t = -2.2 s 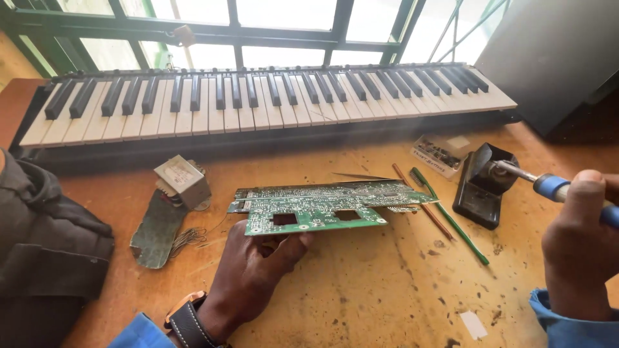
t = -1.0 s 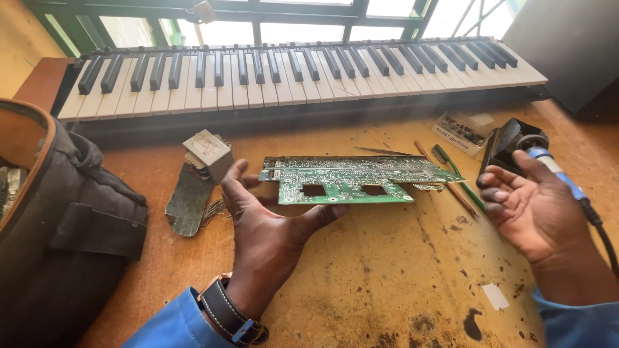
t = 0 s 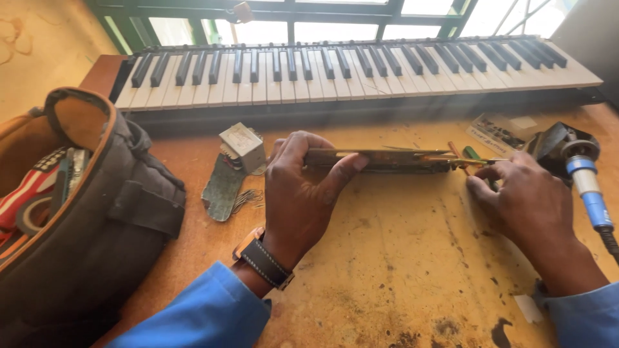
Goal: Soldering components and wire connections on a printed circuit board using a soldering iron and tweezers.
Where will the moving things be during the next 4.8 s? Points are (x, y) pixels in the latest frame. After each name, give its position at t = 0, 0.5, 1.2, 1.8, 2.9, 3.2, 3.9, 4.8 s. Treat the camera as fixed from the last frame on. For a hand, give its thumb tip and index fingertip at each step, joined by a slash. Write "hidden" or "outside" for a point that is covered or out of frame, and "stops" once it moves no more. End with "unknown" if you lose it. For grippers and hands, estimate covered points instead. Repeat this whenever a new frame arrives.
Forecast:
green printed circuit board: (387, 160) (324, 79) (346, 123) (347, 131) (358, 159) (345, 162) (332, 158) (339, 160)
metal tweezers: (410, 149) (410, 149) (414, 155) (417, 159) (421, 186) hidden hidden hidden
left hand: (360, 157)/(330, 162) (256, 68)/(237, 86) (305, 116)/(274, 133) (305, 134)/(276, 142) (340, 169)/(312, 170) (337, 176)/(309, 178) (325, 179)/(316, 200) (330, 182)/(328, 195)
right hand: (465, 179)/(482, 179) (426, 197)/(443, 182) (416, 153)/(412, 151) (427, 164)/(424, 156) (408, 206)/(404, 178) (414, 204)/(404, 187) (408, 207)/(398, 188) (413, 203)/(412, 189)

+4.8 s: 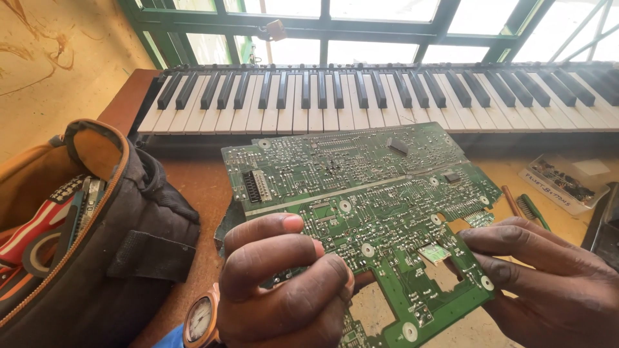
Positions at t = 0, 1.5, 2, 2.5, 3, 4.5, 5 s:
green printed circuit board: (368, 220) (390, 242) (399, 225) (378, 223) (373, 228) (377, 221) (378, 224)
metal tweezers: hidden hidden (514, 250) (520, 224) (462, 209) hidden hidden
left hand: (356, 263)/(352, 280) (378, 267)/(348, 277) (370, 226)/(319, 229) (359, 225)/(315, 221) (347, 224)/(316, 232) (345, 223)/(316, 221) (344, 225)/(316, 229)
right hand: (457, 278)/(456, 258) (463, 273)/(460, 249) (516, 264)/(547, 212) (502, 209)/(522, 182) (420, 197)/(444, 181) (465, 225)/(460, 242) (421, 238)/(432, 283)

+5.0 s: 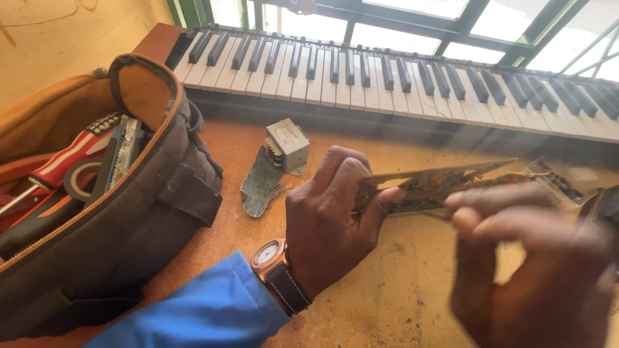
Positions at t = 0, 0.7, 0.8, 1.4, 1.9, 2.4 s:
green printed circuit board: (430, 189) (431, 182) (428, 180) (432, 199) (441, 202) (434, 206)
metal tweezers: hidden (462, 246) (475, 254) (461, 247) hidden hidden
left hand: (398, 186)/(367, 190) (397, 179)/(360, 182) (395, 176)/(356, 181) (415, 199)/(388, 182) (415, 232)/(410, 230) (419, 230)/(415, 238)
right hand: (470, 203)/(471, 244) (470, 268)/(493, 276) (485, 270)/(491, 255) (452, 224)/(470, 221) (462, 244)/(464, 255) (435, 277)/(441, 266)

